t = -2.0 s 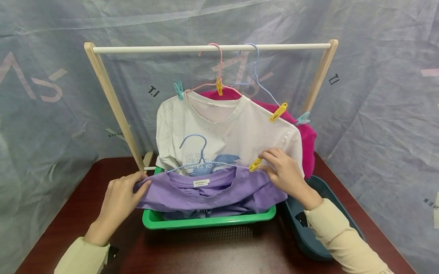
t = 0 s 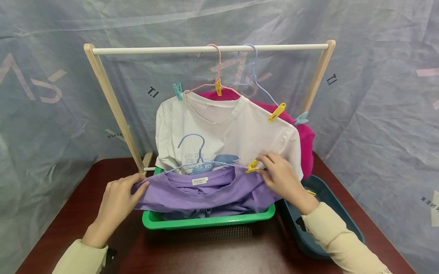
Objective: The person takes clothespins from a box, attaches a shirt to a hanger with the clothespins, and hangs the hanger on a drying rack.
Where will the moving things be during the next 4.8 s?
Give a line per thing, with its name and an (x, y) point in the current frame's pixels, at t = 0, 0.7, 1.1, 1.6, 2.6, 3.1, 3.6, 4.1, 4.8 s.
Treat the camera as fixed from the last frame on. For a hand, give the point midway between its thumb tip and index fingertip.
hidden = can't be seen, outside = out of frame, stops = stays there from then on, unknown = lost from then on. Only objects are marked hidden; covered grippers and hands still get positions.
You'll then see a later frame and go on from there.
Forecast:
yellow clothespin: (312, 193) (312, 193) (312, 193) (312, 193) (312, 193) (302, 191) (302, 190) (302, 192) (300, 194)
right hand: (258, 165) (277, 169) (295, 176) (307, 182) (309, 192) (308, 193) (308, 197) (308, 199) (307, 200)

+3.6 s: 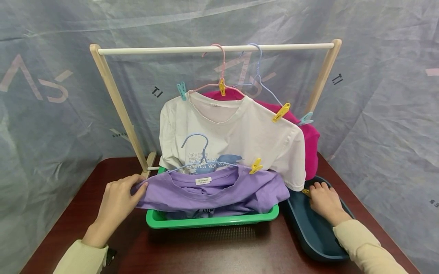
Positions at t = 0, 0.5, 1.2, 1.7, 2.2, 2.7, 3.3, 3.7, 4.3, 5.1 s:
yellow clothespin: (307, 192) (306, 193) (305, 196) (305, 196) (309, 196) (316, 190) (310, 183) (298, 181) (264, 178) (209, 189)
right hand: (313, 198) (312, 201) (312, 202) (314, 203) (314, 198) (318, 192) (314, 186) (303, 182) (266, 180) (215, 186)

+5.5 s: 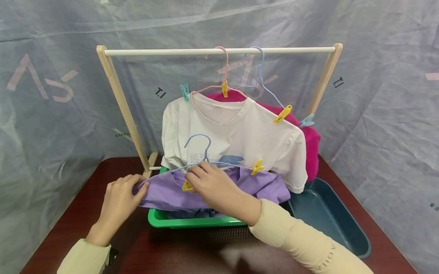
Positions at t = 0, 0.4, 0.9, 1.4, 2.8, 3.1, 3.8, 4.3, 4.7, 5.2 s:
yellow clothespin: (187, 185) (173, 181) hidden hidden hidden hidden (153, 172) (156, 171) stops
right hand: (190, 182) (174, 175) (156, 163) (154, 163) (150, 167) (151, 168) (155, 165) (166, 169) (189, 171) (234, 159)

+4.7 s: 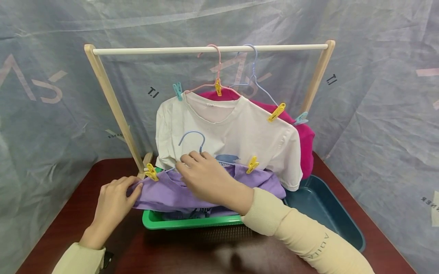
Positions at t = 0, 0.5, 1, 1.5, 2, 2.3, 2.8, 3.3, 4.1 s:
purple T-shirt: (207, 195) (207, 194) (207, 193) (207, 194) (206, 194) (206, 193) (202, 188) (197, 174) hidden
light blue wire hanger: (200, 158) (200, 158) (200, 158) (200, 159) (201, 159) (200, 161) (192, 141) (185, 112) hidden
yellow clothespin: (252, 164) (252, 164) (252, 164) (252, 164) (252, 164) (253, 167) (252, 155) (250, 133) hidden
yellow clothespin: (151, 172) (151, 172) (151, 172) (151, 172) (151, 172) (150, 172) (142, 159) (129, 131) hidden
right hand: (182, 172) (228, 159) (261, 161) (265, 168) (265, 173) (266, 174) (270, 166) (270, 146) unknown

